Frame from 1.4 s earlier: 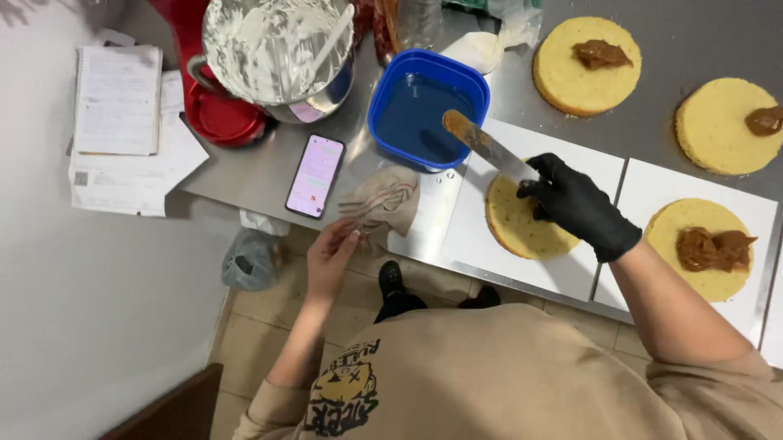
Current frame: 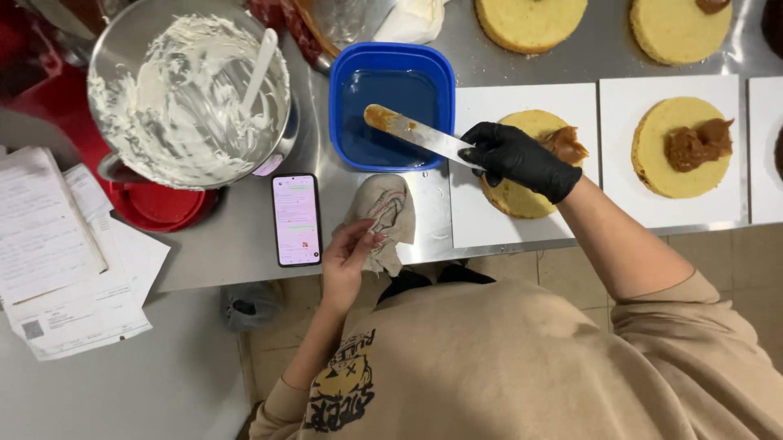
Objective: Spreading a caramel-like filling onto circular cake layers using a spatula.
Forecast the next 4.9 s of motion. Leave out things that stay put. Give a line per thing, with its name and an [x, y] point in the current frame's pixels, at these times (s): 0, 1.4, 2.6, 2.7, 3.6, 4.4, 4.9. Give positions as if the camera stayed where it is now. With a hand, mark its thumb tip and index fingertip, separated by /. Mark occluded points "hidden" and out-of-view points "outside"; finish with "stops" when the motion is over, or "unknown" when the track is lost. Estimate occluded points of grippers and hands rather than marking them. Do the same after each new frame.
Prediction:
long metal icing spatula with wooden handle: [458, 150] [571, 182] [572, 185] [574, 179] [566, 198] [541, 213] [540, 223]
left hand: [369, 238]/[372, 224] [421, 228]/[422, 212] [438, 236]/[403, 171] [438, 235]/[405, 170] stops
right hand: [474, 165]/[462, 150] [591, 203]/[575, 181] [585, 202]/[569, 179] [584, 199]/[569, 175] [585, 214]/[564, 198] [553, 241]/[540, 214] [554, 245]/[535, 220]

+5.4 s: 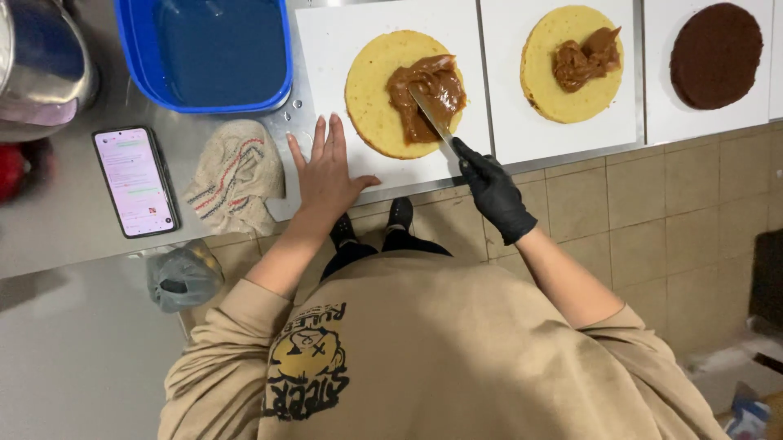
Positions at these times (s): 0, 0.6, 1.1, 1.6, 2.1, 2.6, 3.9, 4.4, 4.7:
long metal icing spatula with wooden handle: [455, 145] [492, 142] [470, 176] [497, 135] [489, 117] [481, 144] [472, 122] [413, 146] [401, 155]
right hand: [462, 163]/[457, 137] [514, 155]/[482, 134] [478, 197]/[465, 171] [507, 162]/[496, 130] [500, 135]/[481, 109] [477, 164]/[478, 136] [478, 155]/[469, 116] [411, 165]/[413, 134] [403, 184]/[401, 148]

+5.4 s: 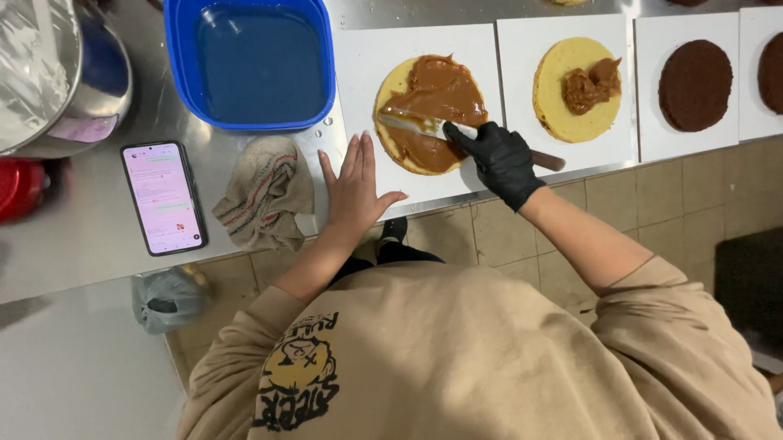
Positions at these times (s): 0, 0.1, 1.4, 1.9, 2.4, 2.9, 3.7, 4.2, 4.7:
long metal icing spatula with wooden handle: [458, 134] [458, 115] [497, 108] [532, 51] [510, 88] [494, 163] [494, 101] [494, 98] [477, 180]
right hand: [482, 149]/[447, 127] [486, 131]/[449, 106] [503, 139]/[494, 103] [533, 63]/[531, 66] [521, 114]/[509, 85] [508, 175]/[489, 153] [511, 114]/[483, 93] [503, 113]/[484, 87] [483, 206]/[481, 170]

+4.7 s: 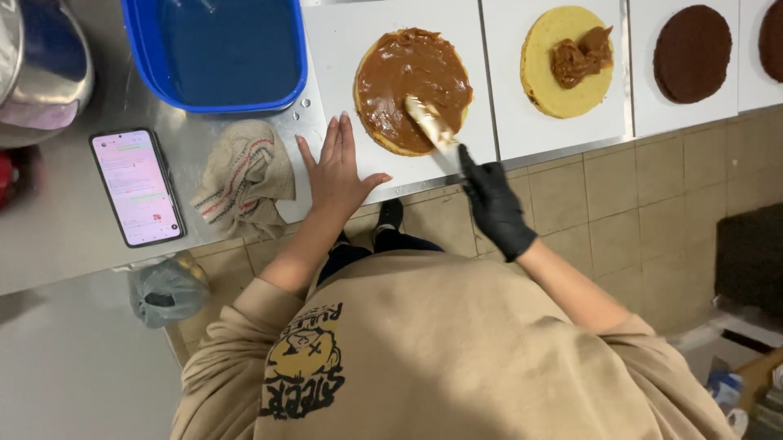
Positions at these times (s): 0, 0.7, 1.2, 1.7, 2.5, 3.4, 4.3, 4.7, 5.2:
long metal icing spatula with wooden handle: [459, 159] [499, 138] [513, 111] [460, 167] [448, 124] [466, 180] [515, 129] [523, 131] [500, 114]
right hand: [466, 187]/[461, 148] [506, 167]/[501, 128] [518, 130]/[512, 101] [462, 185]/[457, 154] [460, 169]/[446, 115] [456, 206]/[468, 168] [531, 145]/[514, 123] [544, 140]/[504, 126] [510, 139]/[505, 100]

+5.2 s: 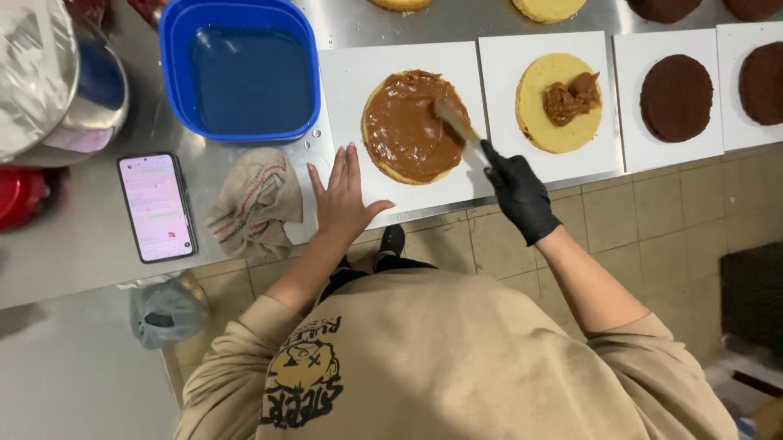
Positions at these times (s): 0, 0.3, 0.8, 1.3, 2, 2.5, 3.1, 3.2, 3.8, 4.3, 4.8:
long metal icing spatula with wooden handle: [485, 152] [456, 161] [323, 78] [326, 104] [358, 60] outside outside outside outside outside [505, 3]
left hand: [392, 209]/[348, 151] [391, 213]/[343, 149] [325, 233]/[310, 205] [289, 246]/[281, 227] [355, 195]/[353, 178] [394, 67]/[390, 50] [398, 6]/outside [399, 10]/outside [403, 13]/outside stops
right hand: [494, 174]/[489, 139] [467, 176]/[452, 160] [322, 84]/[313, 77] [312, 102]/[329, 104] [354, 59]/[373, 69] outside outside outside outside outside [511, 31]/outside

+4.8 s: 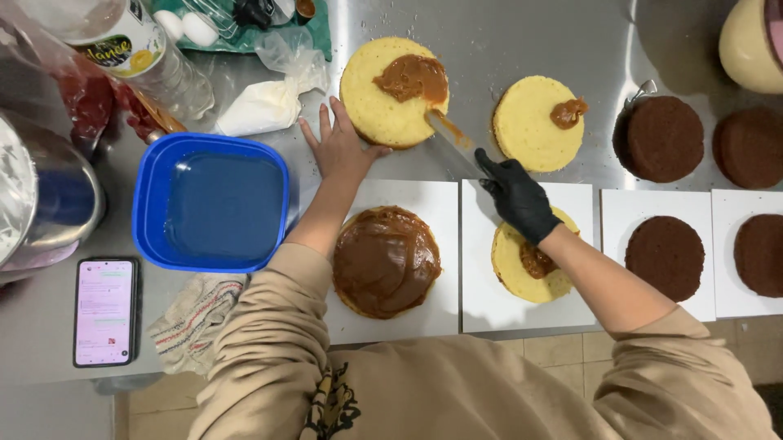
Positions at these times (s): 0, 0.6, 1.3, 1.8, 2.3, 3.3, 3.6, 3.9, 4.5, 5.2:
long metal icing spatula with wooden handle: [481, 163] [483, 101] [469, 188] [444, 117] [432, 160] [414, 131] [404, 125] [398, 125] [402, 141] [399, 140]
right hand: [486, 186]/[477, 153] [489, 114]/[464, 100] [469, 215]/[466, 181] [450, 127]/[444, 102] [443, 178]/[430, 157] [407, 130]/[418, 112] [393, 125]/[405, 108] [388, 128]/[397, 108] [409, 159]/[405, 133] [403, 154]/[401, 128]

